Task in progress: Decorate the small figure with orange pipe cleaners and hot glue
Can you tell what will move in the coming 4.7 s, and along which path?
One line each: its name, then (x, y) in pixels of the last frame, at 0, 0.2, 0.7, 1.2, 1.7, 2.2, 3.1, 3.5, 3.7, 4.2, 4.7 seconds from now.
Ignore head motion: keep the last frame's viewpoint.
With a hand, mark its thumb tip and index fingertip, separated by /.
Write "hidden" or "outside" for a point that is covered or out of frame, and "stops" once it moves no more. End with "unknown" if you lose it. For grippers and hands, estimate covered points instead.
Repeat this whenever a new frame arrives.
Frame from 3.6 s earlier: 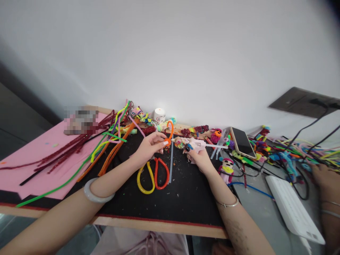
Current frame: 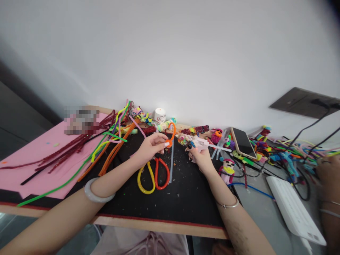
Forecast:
orange pipe cleaner: (174, 135) (174, 135) (174, 134) (178, 138) (185, 146) (189, 147) (191, 148) stops
pale pink hot glue gun: (195, 142) (196, 142) (194, 140) (184, 146) stops
left hand: (170, 144)/(168, 140) (170, 144)/(168, 140) (170, 145)/(168, 141) (172, 148)/(171, 144) (175, 158)/(175, 156) (176, 161)/(177, 157) (175, 153)/(173, 150) stops
right hand: (188, 146)/(189, 149) (189, 146)/(189, 149) (193, 147)/(191, 139) (195, 156)/(191, 143) (187, 149)/(183, 147) (187, 148)/(188, 153) (187, 149)/(185, 151) (186, 150)/(185, 153) (187, 150)/(185, 154) (186, 151)/(185, 159) (185, 153)/(185, 161)

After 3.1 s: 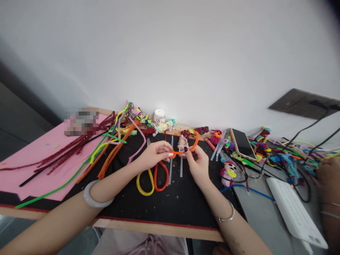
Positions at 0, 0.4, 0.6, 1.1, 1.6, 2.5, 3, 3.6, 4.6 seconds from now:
right hand: (186, 150)/(185, 153) (186, 151)/(184, 154) (186, 151)/(184, 155) (185, 153)/(185, 160) stops

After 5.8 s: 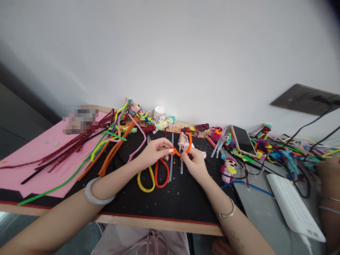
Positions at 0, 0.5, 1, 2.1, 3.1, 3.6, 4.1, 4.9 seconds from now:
right hand: (183, 153)/(183, 160) (183, 153)/(184, 160) (183, 153)/(183, 160) (182, 153)/(182, 160) (180, 154)/(180, 160) (179, 153)/(179, 160) (178, 153)/(177, 160) (179, 152)/(178, 155)

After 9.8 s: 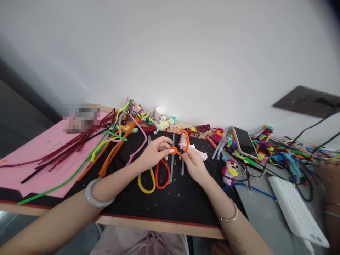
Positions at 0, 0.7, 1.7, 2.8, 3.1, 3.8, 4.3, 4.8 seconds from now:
right hand: (183, 152)/(182, 160) (179, 155)/(175, 159) (183, 152)/(180, 162) (178, 154)/(176, 159) (178, 156)/(175, 160) (178, 155)/(173, 158) (179, 154)/(175, 161) (179, 153)/(176, 159)

